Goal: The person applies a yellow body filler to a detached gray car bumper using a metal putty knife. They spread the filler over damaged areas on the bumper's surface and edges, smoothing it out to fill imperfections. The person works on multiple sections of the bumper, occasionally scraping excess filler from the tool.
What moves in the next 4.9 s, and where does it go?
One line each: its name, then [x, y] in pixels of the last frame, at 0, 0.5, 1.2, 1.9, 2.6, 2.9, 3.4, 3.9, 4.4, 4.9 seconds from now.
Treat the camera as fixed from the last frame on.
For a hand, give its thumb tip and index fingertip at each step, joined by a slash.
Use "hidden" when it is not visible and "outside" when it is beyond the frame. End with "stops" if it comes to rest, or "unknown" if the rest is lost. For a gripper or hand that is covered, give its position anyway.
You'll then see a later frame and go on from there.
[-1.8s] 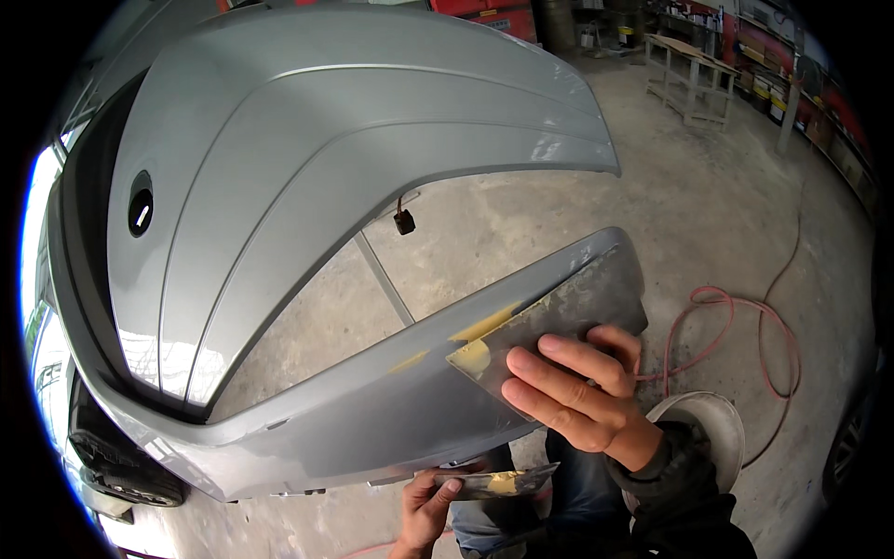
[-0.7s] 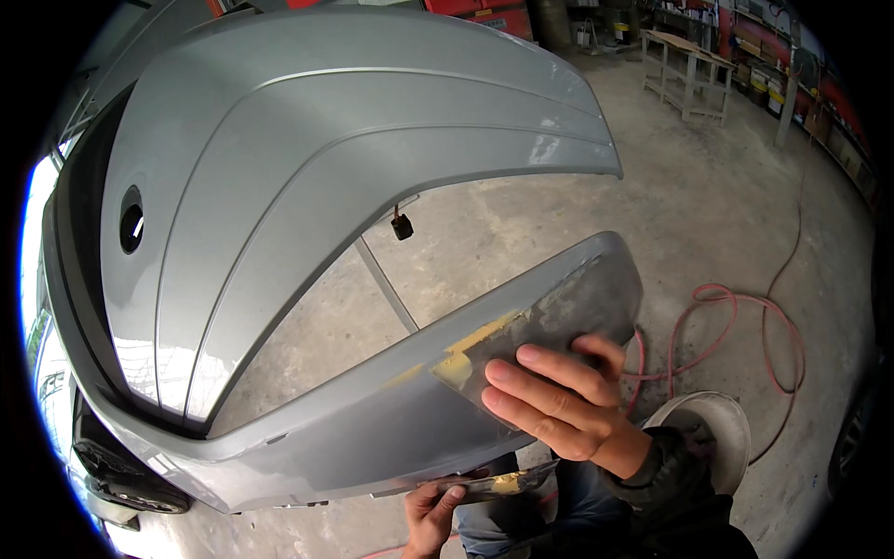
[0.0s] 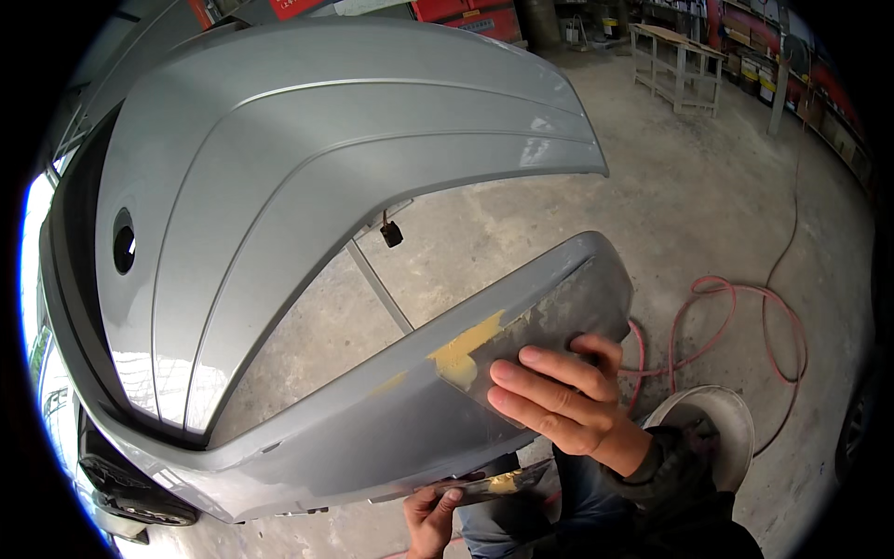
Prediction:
wide metal putty spreader: [545, 335] [529, 336] [529, 335] [613, 376] [505, 432] [594, 443] [542, 535] [574, 473] [587, 489] [142, 459]
metal plate with a lump of yellow filler: [489, 485] [487, 486] [488, 484] [485, 481] [469, 489] [484, 493] [485, 535] [376, 544] outside hidden
left hand: [457, 493]/[463, 485] [458, 493]/[464, 486] [460, 490]/[469, 482] [459, 489]/[462, 482] [458, 490]/[459, 484] [454, 496]/[460, 491] [432, 536]/[440, 531] [322, 556]/[330, 548] outside unknown
right hand: [511, 405]/[495, 394] [492, 412]/[474, 404] [494, 412]/[474, 403] [639, 389]/[642, 384] [523, 391]/[524, 404] [626, 413]/[616, 411] [576, 528]/[554, 521] [598, 459]/[580, 437] [575, 381]/[532, 370] [87, 297]/[146, 288]

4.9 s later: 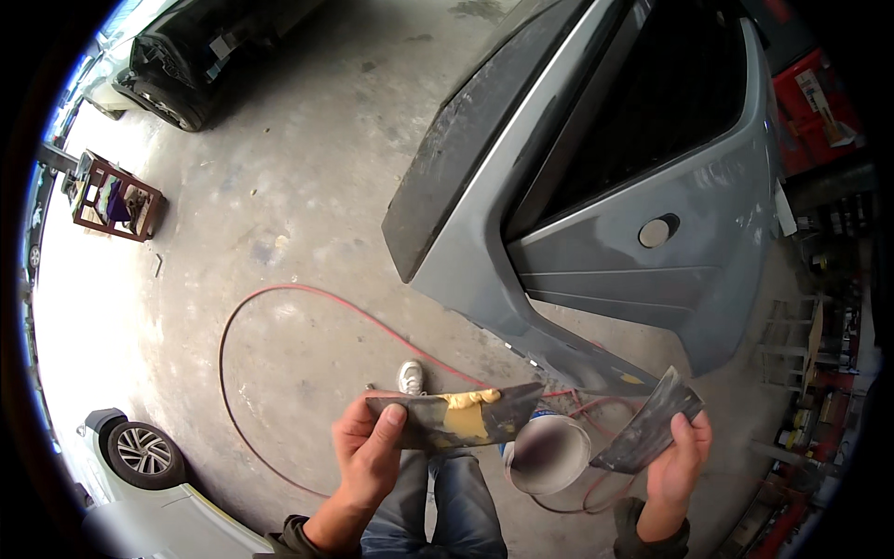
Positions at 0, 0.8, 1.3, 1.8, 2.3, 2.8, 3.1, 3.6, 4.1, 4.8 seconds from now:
wide metal putty spreader: [651, 426] [647, 283] [661, 220] [642, 142] [626, 124] [622, 126] [620, 127] [621, 119] [617, 120] [703, 195]
metal plate with a lump of yellow filler: [454, 418] [494, 304] [508, 314] [464, 354] [464, 361] [461, 360] [459, 359] [461, 356] [459, 355] [452, 367]
left hand: [391, 409]/[402, 404] [415, 303]/[435, 298] [440, 309]/[456, 308] [399, 357]/[412, 355] [405, 364]/[416, 361] [404, 363]/[414, 359] [403, 364]/[412, 358] [402, 360]/[412, 356] [402, 358]/[412, 355] [395, 366]/[406, 368]
right hand: [675, 420]/[671, 397] [612, 369]/[583, 359] [624, 308]/[609, 297] [613, 221]/[592, 224] [596, 197]/[576, 194] [594, 196]/[574, 197] [595, 196]/[574, 197] [599, 190]/[580, 192] [594, 197]/[573, 200] [700, 280]/[688, 254]

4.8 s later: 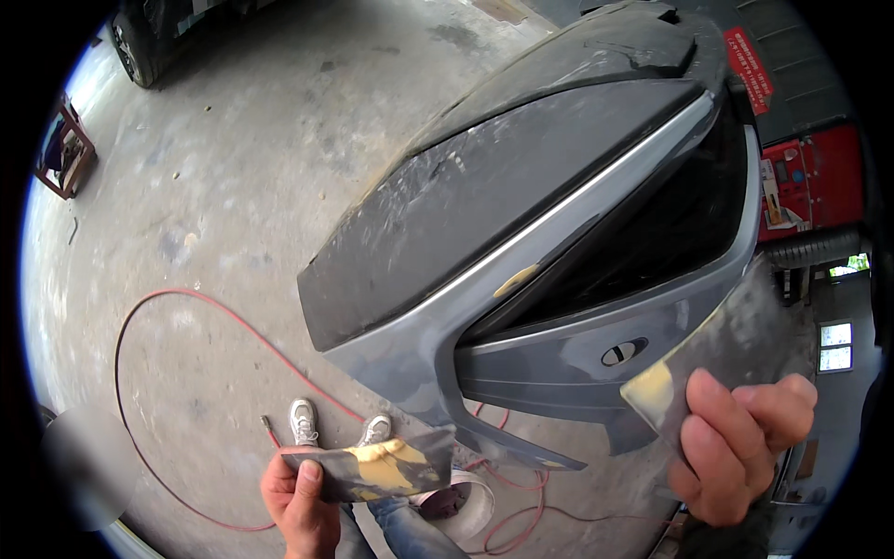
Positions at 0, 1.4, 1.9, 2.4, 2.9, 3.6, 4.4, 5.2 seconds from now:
wide metal putty spreader: [712, 361] [519, 469] [556, 468] [575, 469] [607, 470] [701, 232] [727, 311] [683, 319]
metal plate with a lump of yellow filler: [372, 468] [365, 492] [353, 472] [391, 459] [389, 455] [330, 425] [363, 390] [428, 395]
left hand: [307, 464]/[318, 462] [288, 469]/[290, 466] [272, 451]/[279, 450] [319, 442]/[323, 437] [310, 431]/[316, 431] [257, 387]/[264, 390] [277, 351]/[290, 355] [308, 348]/[329, 351]
right hand: [683, 442]/[686, 427] [524, 470]/[520, 454] [568, 446]/[561, 449] [593, 447]/[588, 440] [624, 446]/[622, 425] [722, 265]/[705, 150] [756, 355]/[760, 317] [646, 447]/[626, 433]

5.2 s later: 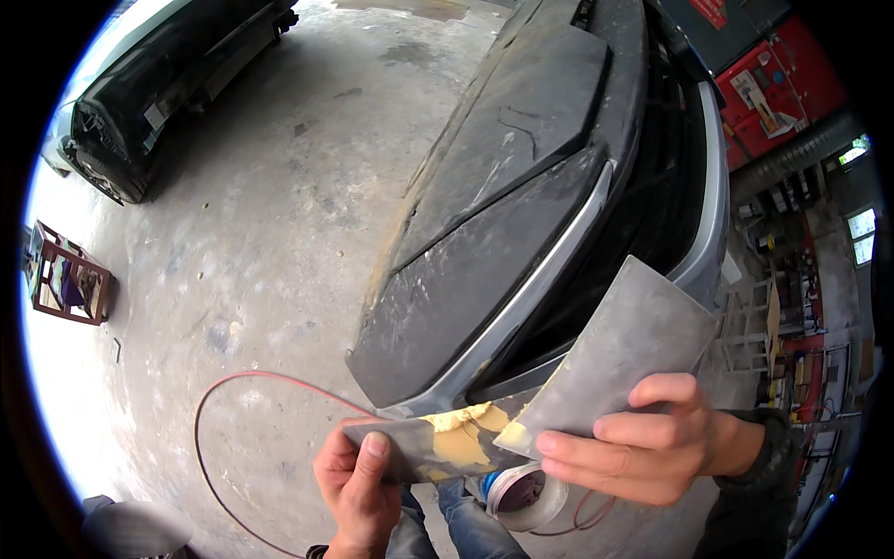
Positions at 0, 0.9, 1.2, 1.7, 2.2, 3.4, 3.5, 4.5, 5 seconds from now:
wide metal putty spreader: [615, 363] [670, 187] [676, 186] [665, 182] [718, 205] [715, 281] [717, 306] [588, 442] [561, 439]
metal plate with a lump of yellow filler: [447, 442] [414, 448] [419, 446] [416, 447] [407, 446] [398, 461] [398, 461] [438, 481] [447, 491]
left hand: [368, 436]/[381, 430] [362, 443]/[366, 449] [368, 443]/[370, 450] [360, 444]/[365, 448] [352, 445]/[358, 448] [345, 457]/[354, 455] [343, 459]/[351, 457] [387, 475]/[393, 471] [400, 483]/[406, 478]
right hand: [589, 461]/[566, 455] [644, 274]/[626, 270] [649, 274]/[634, 268] [640, 271]/[622, 269] [687, 284]/[674, 268] [684, 358]/[673, 342] [687, 375]/[678, 357] [573, 487]/[560, 481] [538, 494]/[523, 488]

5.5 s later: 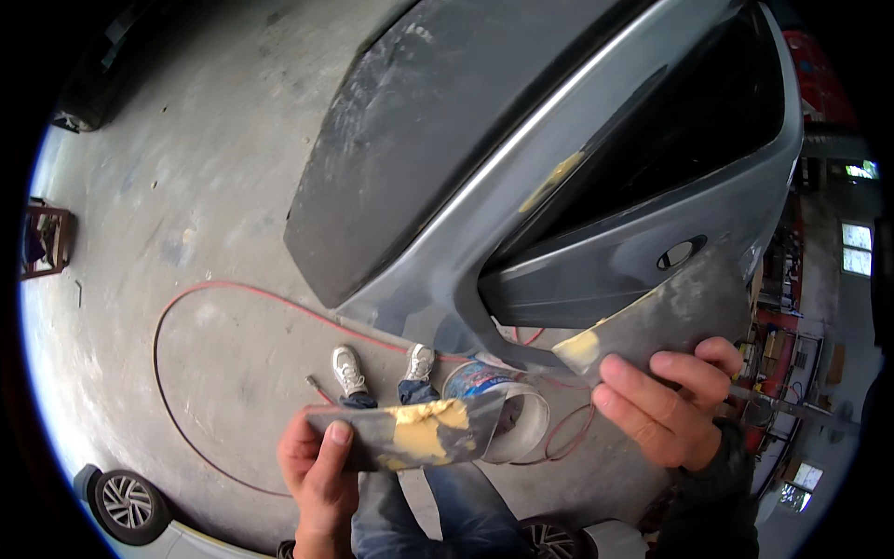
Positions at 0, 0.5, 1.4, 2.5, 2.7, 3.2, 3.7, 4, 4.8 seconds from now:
wide metal putty spreader: [664, 321] [652, 281] [639, 267] [643, 278] [642, 275] [579, 386] [592, 381] [645, 306] [647, 279]
metal plate with a lump of yellow filler: [408, 433] [385, 423] [388, 420] [384, 416] [385, 417] [410, 424] [407, 419] [395, 416] [389, 409]
left hand: [336, 424]/[344, 419] [331, 408]/[335, 408] [337, 405]/[340, 407] [333, 401]/[336, 403] [331, 403]/[336, 403] [352, 410]/[359, 402] [348, 409]/[355, 404] [339, 404]/[344, 403] [331, 396]/[336, 395]
right hand: [611, 407]/[597, 394] [593, 333]/[576, 328] [569, 329]/[563, 316] [588, 340]/[568, 338] [586, 342]/[568, 335] [537, 455]/[515, 453] [547, 450]/[527, 450] [589, 378]/[572, 368] [593, 349]/[574, 338]

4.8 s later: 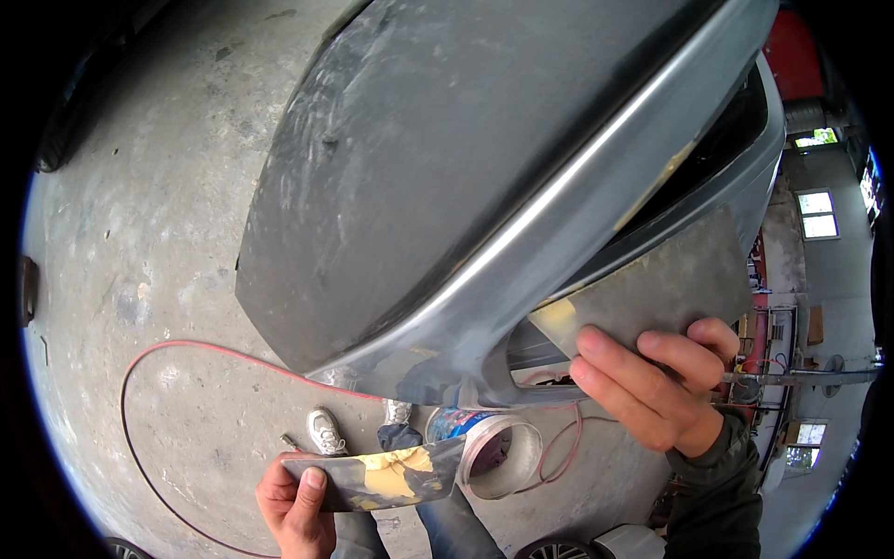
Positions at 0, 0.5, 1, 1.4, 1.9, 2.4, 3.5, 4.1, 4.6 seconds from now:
wide metal putty spreader: [654, 291] [663, 304] [677, 423] [656, 406] [673, 399] [622, 496] [613, 449] [572, 468] [604, 380]
metal plate with a lump of yellow filler: [380, 477] [378, 474] [365, 486] [323, 480] [318, 476] [389, 539] [427, 497] [432, 497] [405, 493]
left hand: [311, 471]/[317, 468] [311, 467]/[318, 465] [290, 475]/[300, 475] [253, 469]/[266, 469] [248, 463]/[259, 465] [308, 503]/[314, 502] [340, 505]/[349, 496] [357, 506]/[362, 494] [325, 499]/[333, 493]
right hand: [605, 377]/[585, 370] [623, 399]/[607, 396] [700, 351]/[684, 349] [643, 306]/[614, 300] [660, 301]/[640, 297] [632, 456]/[612, 448] [627, 430]/[616, 419] [585, 459]/[599, 446] [619, 373]/[625, 362]

